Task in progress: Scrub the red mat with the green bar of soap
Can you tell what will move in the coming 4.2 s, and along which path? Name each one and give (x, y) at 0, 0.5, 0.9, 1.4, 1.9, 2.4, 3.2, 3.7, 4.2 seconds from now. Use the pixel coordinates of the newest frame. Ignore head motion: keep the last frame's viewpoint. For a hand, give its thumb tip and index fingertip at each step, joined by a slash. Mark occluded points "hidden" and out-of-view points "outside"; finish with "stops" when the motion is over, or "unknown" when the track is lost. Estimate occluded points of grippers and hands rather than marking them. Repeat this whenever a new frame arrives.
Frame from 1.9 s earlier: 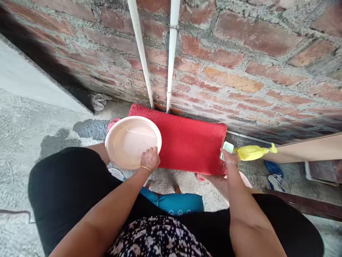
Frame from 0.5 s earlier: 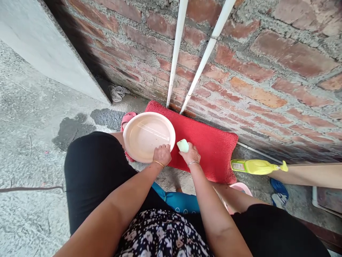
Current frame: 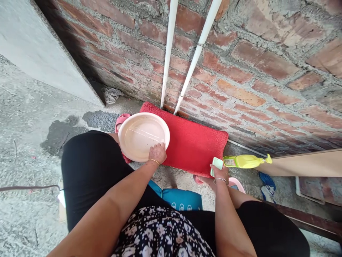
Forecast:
pale green soap bar: (217, 165) (212, 168) (197, 160) (195, 159) (189, 168) (195, 169) (174, 165) (186, 169) (171, 160)
right hand: (210, 164)/(219, 164) (205, 169)/(215, 166) (193, 165)/(202, 160) (191, 164)/(200, 158) (192, 176)/(194, 164) (194, 177)/(199, 169) (176, 173)/(179, 162) (187, 176)/(190, 165) (173, 167)/(174, 155)

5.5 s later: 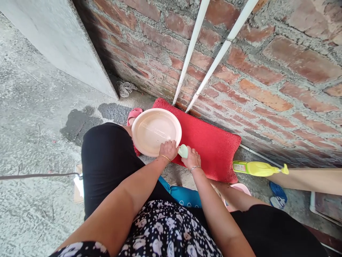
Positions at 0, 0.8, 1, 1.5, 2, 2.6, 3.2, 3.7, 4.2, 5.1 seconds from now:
pale green soap bar: (183, 151) (185, 147) (189, 148) (196, 148) (208, 153) (204, 156) (210, 161) (202, 158) (208, 158) (209, 160)
right hand: (184, 158)/(188, 147) (185, 153)/(190, 143) (188, 154)/(193, 144) (193, 154)/(201, 146) (203, 157)/(212, 151) (200, 161)/(208, 153) (206, 166)/(214, 159) (199, 164)/(207, 155) (203, 161)/(212, 156) (203, 163)/(212, 158)

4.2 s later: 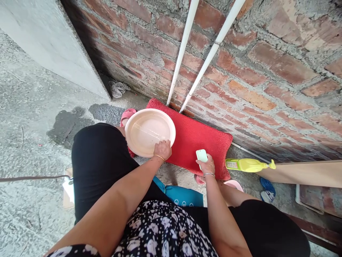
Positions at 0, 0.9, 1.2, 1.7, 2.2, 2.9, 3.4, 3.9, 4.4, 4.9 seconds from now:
pale green soap bar: (202, 156) (203, 159) (203, 155) (201, 153) (181, 140) (209, 155) (182, 139) (206, 152) (186, 146) (198, 150)
right hand: (197, 160)/(205, 155) (198, 162)/(205, 157) (198, 157)/(207, 153) (196, 157)/(204, 152) (178, 146)/(184, 138) (203, 156)/(212, 154) (179, 144)/(185, 136) (200, 154)/(208, 151) (183, 151)/(189, 143) (193, 154)/(200, 149)

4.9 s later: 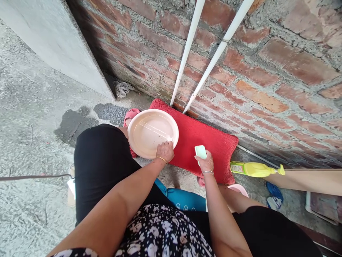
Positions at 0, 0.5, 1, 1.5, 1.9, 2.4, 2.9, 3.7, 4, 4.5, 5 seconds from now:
pale green soap bar: (201, 152) (194, 151) (198, 154) (194, 155) (203, 156) (195, 152) (198, 154) (204, 158) (204, 156) (193, 154) (203, 157)
right hand: (196, 156)/(204, 151) (190, 156)/(198, 148) (193, 159)/(201, 152) (190, 161)/(197, 152) (198, 159)/(205, 154) (191, 158)/(199, 150) unknown

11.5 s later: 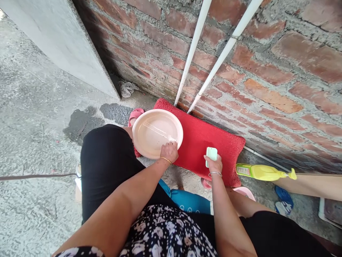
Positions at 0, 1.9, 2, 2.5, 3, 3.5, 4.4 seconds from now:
pale green soap bar: (212, 154) (224, 156) (223, 155) (189, 136) (221, 151) (195, 136) (220, 148)
right hand: (204, 155)/(212, 154) (217, 156)/(225, 157) (215, 155)/(224, 155) (185, 141)/(193, 133) (214, 151)/(222, 151) (190, 141)/(200, 135) (212, 149)/(221, 149)

